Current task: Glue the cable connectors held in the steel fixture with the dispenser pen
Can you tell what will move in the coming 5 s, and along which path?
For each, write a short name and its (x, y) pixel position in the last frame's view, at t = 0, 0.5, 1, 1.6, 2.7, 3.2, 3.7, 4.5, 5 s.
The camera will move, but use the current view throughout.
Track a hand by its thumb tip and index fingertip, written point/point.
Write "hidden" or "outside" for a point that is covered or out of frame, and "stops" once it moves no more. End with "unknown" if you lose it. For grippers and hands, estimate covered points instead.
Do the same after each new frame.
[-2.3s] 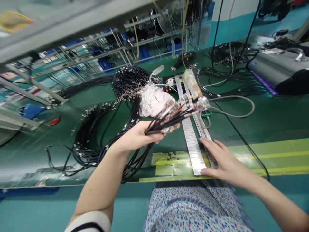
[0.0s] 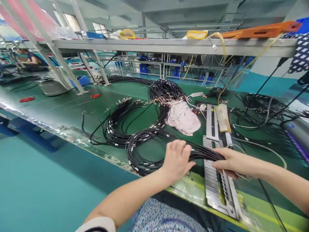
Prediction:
bundle of black cables with metal connectors: (154, 134) (150, 135) (152, 135) (156, 135) (158, 85) (158, 72) (167, 75) hidden hidden
left hand: (194, 162)/(190, 147) (189, 185)/(191, 155) (187, 181)/(187, 169) (175, 194)/(178, 198) (176, 161)/(176, 159) unknown
right hand: (212, 166)/(210, 163) (210, 175)/(202, 173) (206, 179)/(204, 180) (209, 167)/(210, 171) unknown

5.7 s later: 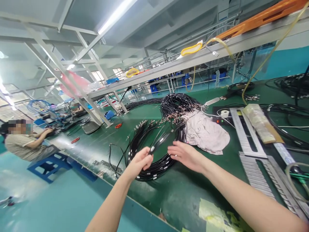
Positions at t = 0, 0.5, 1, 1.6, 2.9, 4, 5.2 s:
bundle of black cables with metal connectors: (151, 152) (178, 182) (182, 183) (176, 171) (182, 180) (180, 186) (197, 185)
left hand: (153, 155)/(151, 158) (178, 208)/(181, 182) (190, 150)/(191, 153) (187, 148)/(184, 150) (193, 148)/(196, 159) (191, 155)/(199, 159) (224, 135)/(228, 134)
right hand: (177, 141)/(174, 144) (170, 138)/(170, 141) (197, 143)/(190, 137) (192, 136)/(189, 127) (190, 116)/(189, 124) (207, 124)/(203, 125) (218, 134)/(209, 133)

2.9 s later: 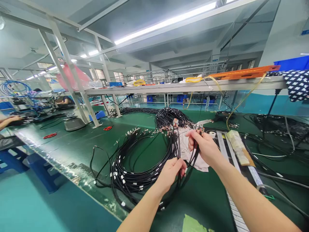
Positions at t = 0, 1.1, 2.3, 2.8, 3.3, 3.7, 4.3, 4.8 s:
bundle of black cables with metal connectors: (174, 187) (170, 194) (185, 194) (180, 198) (173, 203) (175, 188) (179, 206) (174, 216)
left hand: (186, 159)/(187, 170) (183, 165)/(189, 171) (211, 151)/(213, 151) (201, 167)/(201, 168) (166, 146)/(166, 147) (175, 180)/(175, 186) (169, 193)/(171, 197) (160, 216)/(166, 212)
right hand: (188, 130)/(185, 137) (200, 139)/(196, 140) (207, 149)/(199, 148) (221, 160)/(214, 161) (221, 159)/(216, 157) (221, 151)/(218, 141) (222, 153)/(218, 148) (213, 154)/(215, 165)

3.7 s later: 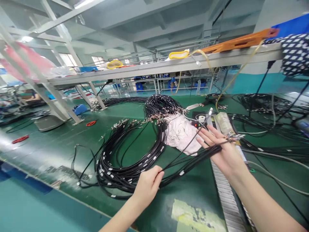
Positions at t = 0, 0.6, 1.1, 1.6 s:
bundle of black cables with metal connectors: (162, 180) (164, 200) (159, 210) (140, 217)
left hand: (162, 172)/(163, 177) (156, 185)/(159, 188) (147, 208)/(152, 205) (150, 169)/(152, 154)
right hand: (209, 136)/(207, 126) (210, 140)/(206, 135) (200, 142)/(203, 152) (155, 162)/(166, 169)

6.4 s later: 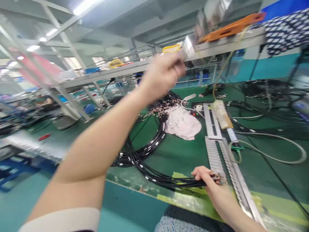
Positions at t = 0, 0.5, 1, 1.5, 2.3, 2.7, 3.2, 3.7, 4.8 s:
bundle of black cables with metal connectors: (138, 162) (152, 145) (151, 139) (146, 139) (143, 140) (142, 140) (144, 137) (144, 138) (147, 137)
left hand: (166, 71)/(173, 73) (216, 144)/(217, 151) (201, 139)/(199, 142) (181, 118)/(189, 123) (170, 116)/(178, 119) (176, 116)/(183, 123) (181, 119)/(187, 127) (182, 117)/(187, 122) (190, 125)/(191, 128)
right hand: (204, 169)/(203, 180) (238, 158)/(239, 148) (206, 106)/(202, 112) (183, 99)/(183, 90) (173, 98)/(174, 93) (166, 97)/(169, 91) (172, 88)/(177, 90) (174, 102)/(176, 103) (210, 104)/(209, 107)

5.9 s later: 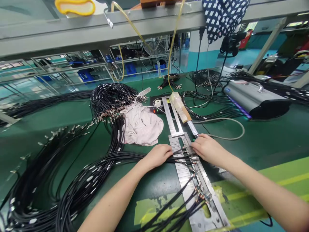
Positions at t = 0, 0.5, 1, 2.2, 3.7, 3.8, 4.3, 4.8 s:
bundle of black cables with metal connectors: (89, 177) (93, 171) (102, 163) (95, 166) (104, 163) (104, 163) (105, 162) (103, 164)
left hand: (173, 151)/(172, 155) (171, 143)/(172, 144) (169, 139)/(168, 144) (167, 142)/(171, 141) (166, 144)/(169, 146) (165, 144)/(168, 145) (166, 144)/(168, 146) (167, 146)/(172, 144)
right hand: (194, 146)/(194, 150) (197, 140)/(191, 140) (189, 138)/(183, 140) (185, 142)/(177, 141) (187, 139)/(182, 139) (187, 139)/(183, 140) (188, 139)/(181, 140) (187, 142)/(178, 145)

